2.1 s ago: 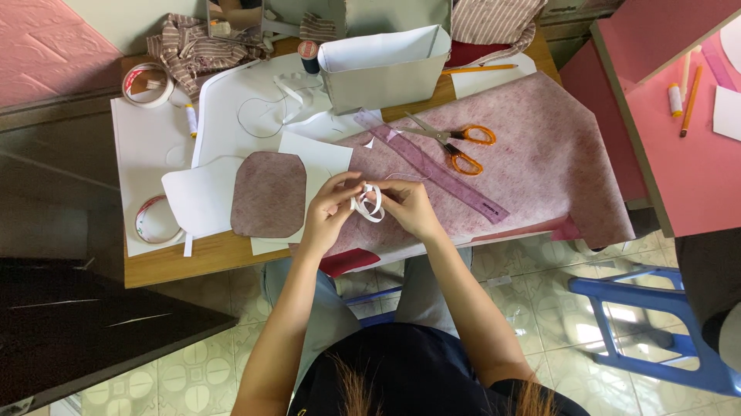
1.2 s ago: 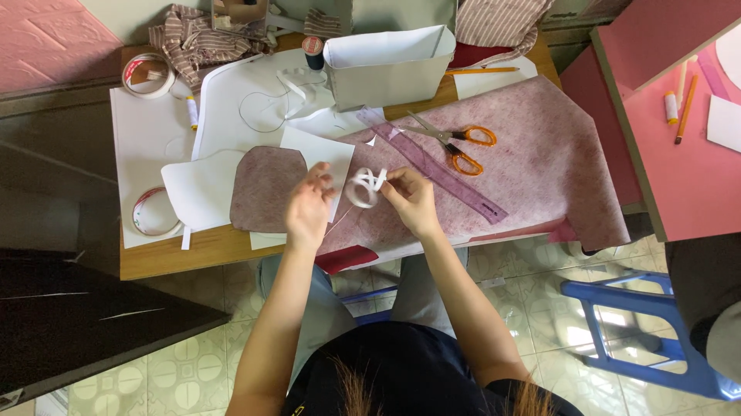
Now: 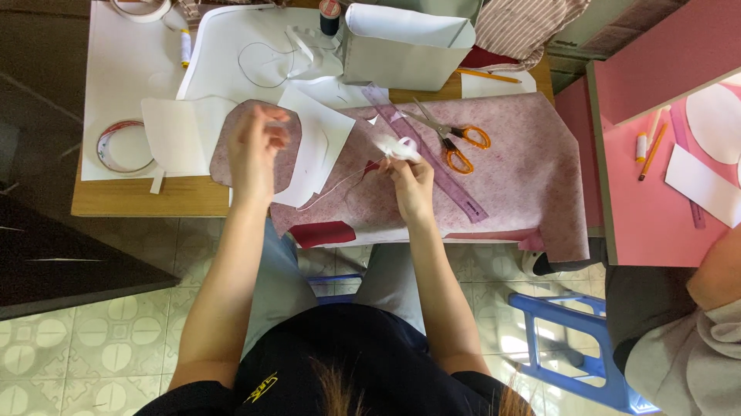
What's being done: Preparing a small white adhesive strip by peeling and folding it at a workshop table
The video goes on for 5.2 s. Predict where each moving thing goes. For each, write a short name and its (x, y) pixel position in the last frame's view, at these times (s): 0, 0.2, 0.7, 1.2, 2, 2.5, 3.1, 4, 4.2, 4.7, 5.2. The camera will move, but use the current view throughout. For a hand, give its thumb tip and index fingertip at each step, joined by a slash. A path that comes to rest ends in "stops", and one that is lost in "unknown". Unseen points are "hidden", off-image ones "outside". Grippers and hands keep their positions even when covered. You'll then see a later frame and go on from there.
curled white adhesive strip: (397, 148) (397, 151) (376, 154) (372, 150) (371, 149) (379, 160) (368, 157) (372, 157) (373, 156) (375, 156) (370, 152)
left hand: (255, 109)/(280, 115) (240, 109)/(265, 114) (379, 173)/(366, 160) (340, 152)/(347, 136) (326, 130)/(333, 121) (323, 133)/(331, 125) (368, 168)/(366, 157) (397, 149)/(407, 138) (403, 165)/(421, 151) (371, 188)/(377, 183) (372, 173)/(355, 152)
right hand: (390, 155)/(389, 156) (392, 155)/(392, 157) (384, 159)/(384, 152) (384, 159)/(384, 156) (384, 160)/(383, 159) (384, 159)/(384, 158) (375, 162)/(378, 155) (367, 173)/(371, 167) (377, 170)/(379, 167) (379, 160)/(380, 154) (378, 162)/(379, 156)

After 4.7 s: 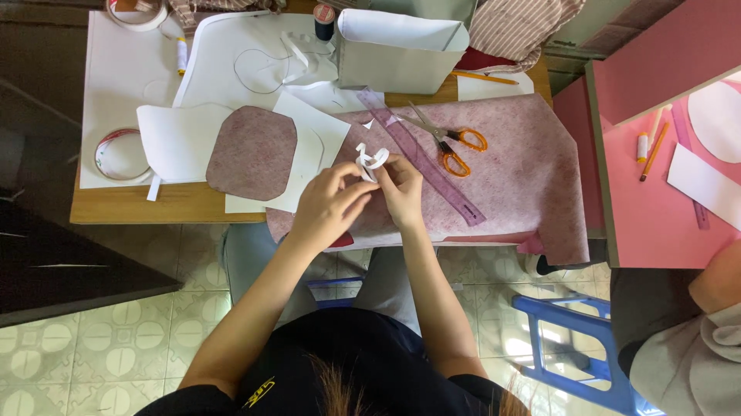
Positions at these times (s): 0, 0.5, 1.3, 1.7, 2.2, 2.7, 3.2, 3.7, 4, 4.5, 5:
curled white adhesive strip: (369, 161) (364, 157) (405, 142) (447, 108) outside outside (420, 54) (350, 109) (339, 119) (352, 110) (358, 118)
left hand: (366, 192)/(371, 188) (366, 177)/(349, 157) (347, 165)/(337, 138) (350, 172)/(352, 161) (344, 172)/(348, 171) (343, 169)/(350, 167) (348, 157)/(352, 153) (344, 125)/(339, 109) (340, 133)/(332, 114) (348, 120)/(344, 105) (348, 128)/(346, 111)
right hand: (374, 164)/(375, 158) (373, 166)/(374, 160) (400, 154)/(394, 149) (438, 121)/(432, 124) outside outside (421, 66)/(415, 70) (357, 113)/(357, 119) (345, 120)/(345, 124) (358, 117)/(356, 118) (358, 124)/(355, 119)

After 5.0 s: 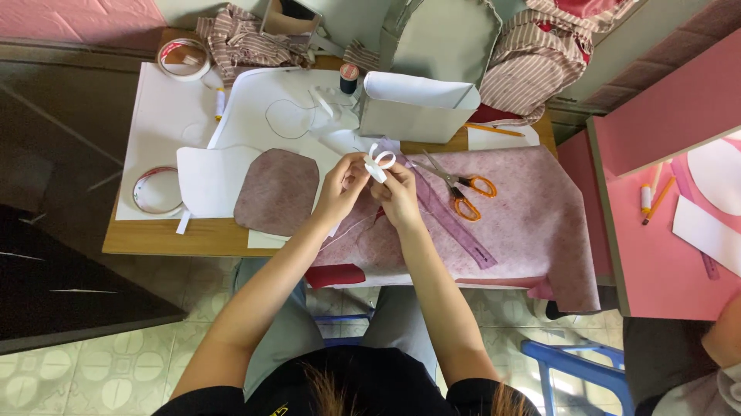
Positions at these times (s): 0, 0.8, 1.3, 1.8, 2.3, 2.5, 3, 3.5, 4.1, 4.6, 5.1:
right hand: (377, 169)/(375, 164) (384, 170)/(383, 173) (380, 169)/(382, 175) (380, 172)/(379, 168) (400, 158)/(386, 172) (405, 157)/(384, 165) (379, 171)/(377, 167) (380, 167)/(378, 164) stops

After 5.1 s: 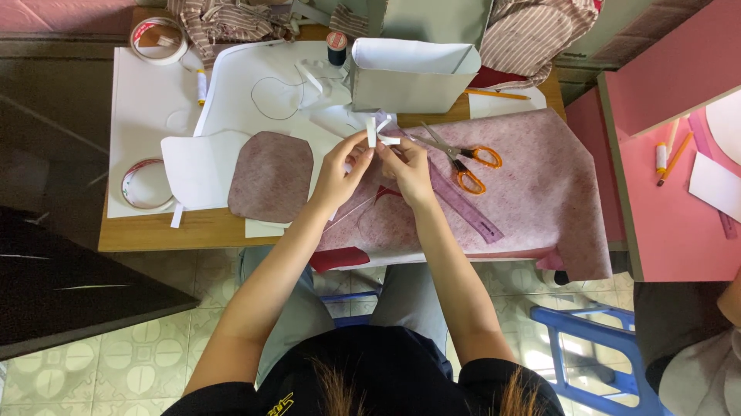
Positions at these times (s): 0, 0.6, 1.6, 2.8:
curled white adhesive strip: (377, 133) (375, 134) (368, 144) (363, 149)
right hand: (380, 143)/(379, 141) (394, 136)/(386, 147) (382, 146)/(380, 139) (381, 150)/(374, 141)

